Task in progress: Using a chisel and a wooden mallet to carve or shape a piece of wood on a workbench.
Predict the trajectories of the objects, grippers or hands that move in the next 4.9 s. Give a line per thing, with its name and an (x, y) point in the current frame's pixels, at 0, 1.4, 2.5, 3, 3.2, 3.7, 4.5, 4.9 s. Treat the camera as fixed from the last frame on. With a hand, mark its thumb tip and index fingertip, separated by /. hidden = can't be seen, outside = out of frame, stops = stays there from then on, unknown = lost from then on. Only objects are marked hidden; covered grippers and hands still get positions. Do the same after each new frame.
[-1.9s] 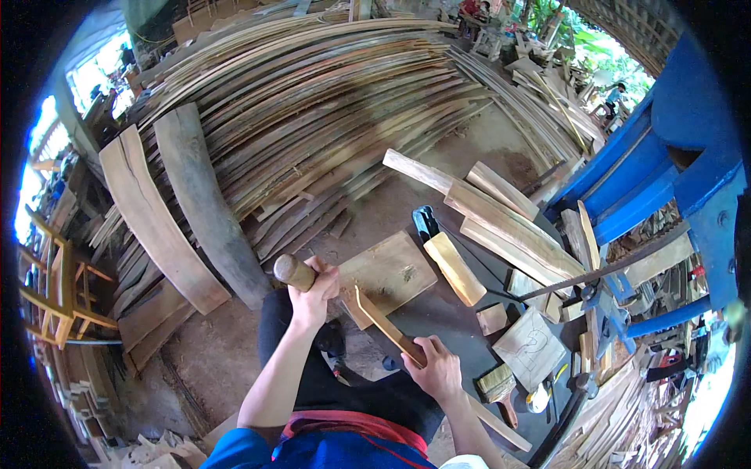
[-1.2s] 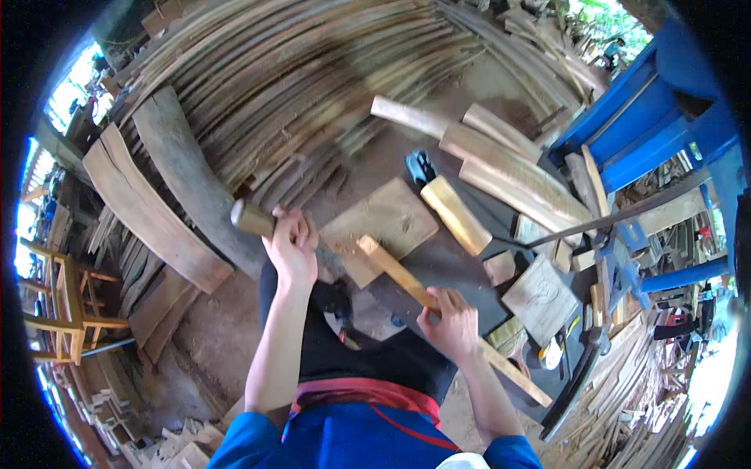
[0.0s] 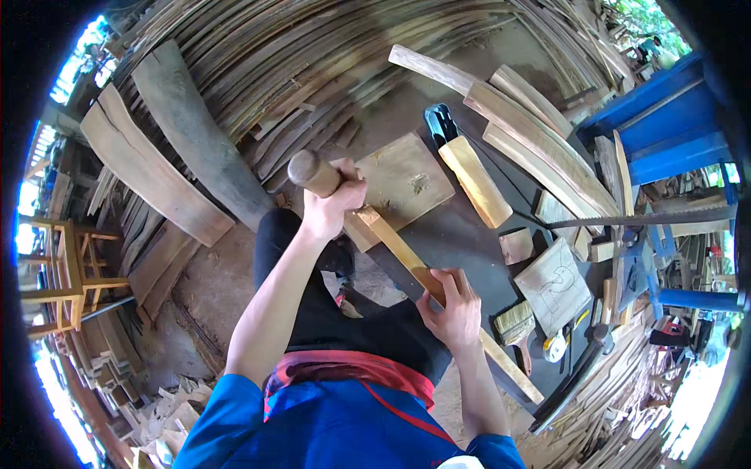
wooden-handled chisel: (325, 181) (356, 167) (374, 168) (368, 164) (336, 158) (262, 152) (332, 147) (335, 146)
yellow wooden block mallet: (475, 182) (491, 145) (393, 94) (469, 153) (461, 166) (459, 161) (451, 163) (450, 163)
long narrow wooden strip: (446, 300) (451, 315) stops
left hand: (361, 190)/(347, 187) (384, 178)/(374, 180) (398, 181)/(394, 179) (395, 181)/(382, 183) (375, 170)/(365, 175) (305, 147)/(294, 166) (368, 153)/(347, 170) (371, 152)/(350, 168)
right hand: (431, 293)/(438, 273) (504, 186)/(529, 169) (437, 207)/(464, 161) (456, 188)/(459, 179) (445, 192)/(453, 184) (446, 191)/(449, 185) (440, 192)/(446, 187) (438, 193)/(446, 185)

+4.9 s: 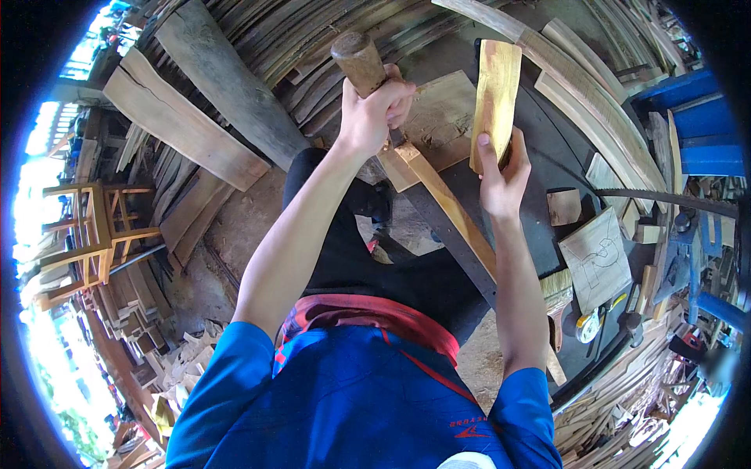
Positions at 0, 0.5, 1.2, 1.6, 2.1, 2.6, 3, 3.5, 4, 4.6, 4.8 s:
wooden-handled chisel: (367, 76) (398, 87) (409, 87) (401, 94) (395, 106) (402, 112) (399, 115) (398, 114) (406, 106) (399, 113) (397, 115)
yellow wooden block mallet: (495, 104) (544, 27) (483, 23) (518, 96) (498, 88) (425, 54) (430, 86) (436, 90) (497, 93) (409, 93) (431, 91)
left hand: (407, 84)/(384, 100) (432, 105)/(420, 114) (438, 103)/(419, 113) (434, 108)/(422, 114) (430, 120)/(419, 122) (433, 119)/(439, 109) (430, 110)/(436, 106) (431, 111)/(430, 114) (436, 119)/(425, 122) (417, 104)/(426, 105) (426, 114)/(435, 109)
right hand: (481, 135)/(491, 128) (540, 100)/(551, 87) (509, 124)/(539, 90) (509, 132)/(513, 128) (491, 143)/(504, 128) (449, 174)/(514, 94) (454, 180)/(514, 103) (459, 184)/(508, 123) (503, 151)/(515, 127) (423, 184)/(482, 107) (443, 180)/(490, 120)

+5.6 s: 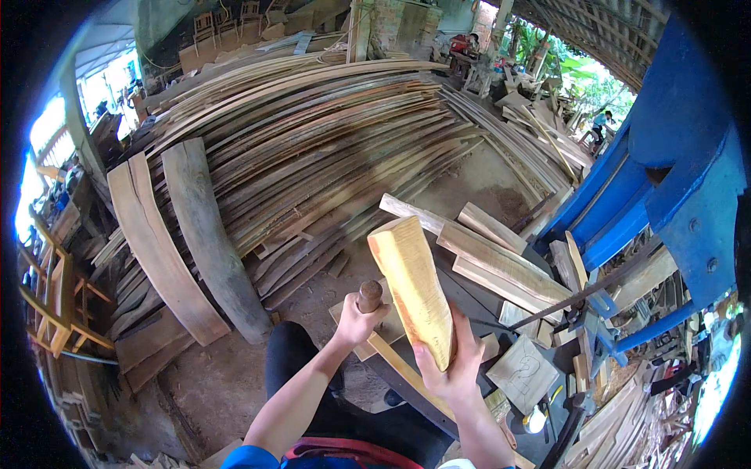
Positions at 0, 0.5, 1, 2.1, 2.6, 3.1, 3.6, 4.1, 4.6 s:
wooden-handled chisel: (368, 300) (370, 301) (371, 299) (373, 306) (369, 307) (346, 293) (297, 282) (340, 269) (348, 269)
yellow wooden block mallet: (414, 288) (428, 295) (439, 286) (411, 297) (406, 293) (433, 292) (422, 298) stops
left hand: (386, 306)/(386, 305) (387, 309)/(379, 311) (388, 307)/(380, 311) (392, 308)/(385, 312) (390, 308)/(387, 308) (367, 302)/(366, 304) (326, 279)/(315, 291) (367, 275)/(351, 287) (375, 280)/(359, 289)
right hand: (413, 342)/(442, 303) (430, 344)/(453, 307) (442, 338)/(470, 298) (421, 341)/(449, 301) (419, 345)/(444, 304) (435, 320)/(436, 308) (426, 322)/(431, 310) stops

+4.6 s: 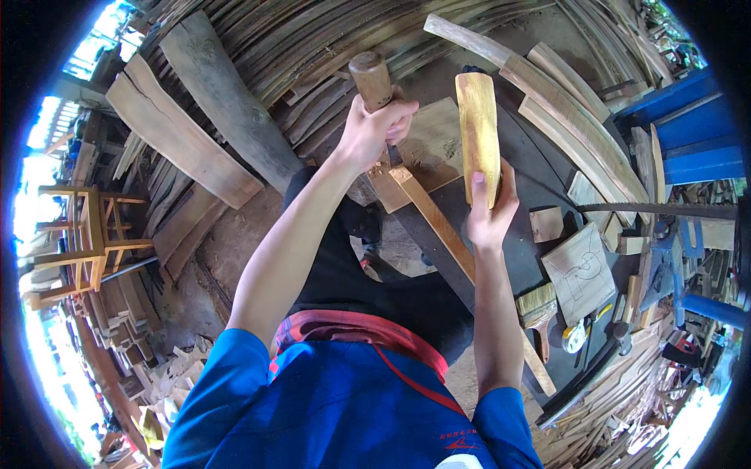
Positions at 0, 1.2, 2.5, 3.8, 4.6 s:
wooden-handled chisel: (375, 90) (395, 114) (357, 167) (313, 77) (310, 75)
yellow wooden block mallet: (479, 137) (413, 99) (495, 171) (488, 164) (486, 164)
left hand: (414, 105)/(392, 116) (427, 117)/(419, 125) (371, 177)/(366, 165) (346, 79)/(332, 94) (340, 62)/(338, 77)
right hand: (479, 171)/(489, 156) (445, 170)/(488, 91) (500, 203)/(507, 187) (495, 193)/(501, 183) (491, 196)/(501, 183)

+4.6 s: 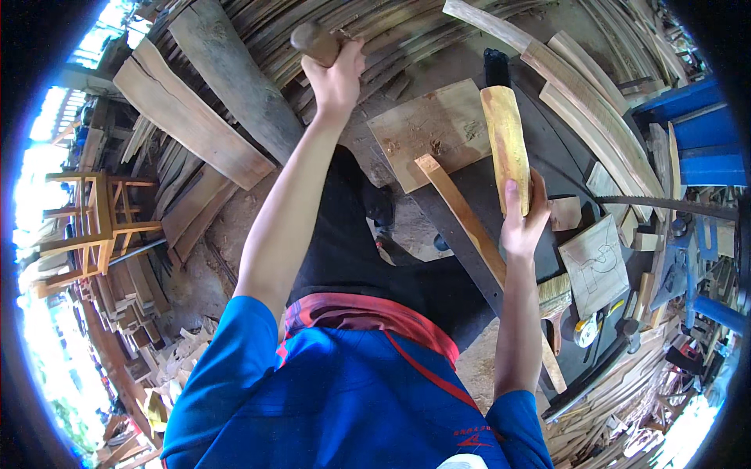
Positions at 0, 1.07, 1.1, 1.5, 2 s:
wooden-handled chisel: (325, 50) (308, 41) (304, 40) (276, 71) (263, 81)
left hand: (357, 39)/(354, 53) (350, 36)/(343, 52) (342, 35)/(333, 52) (307, 54)/(302, 67) (295, 62)/(295, 73)

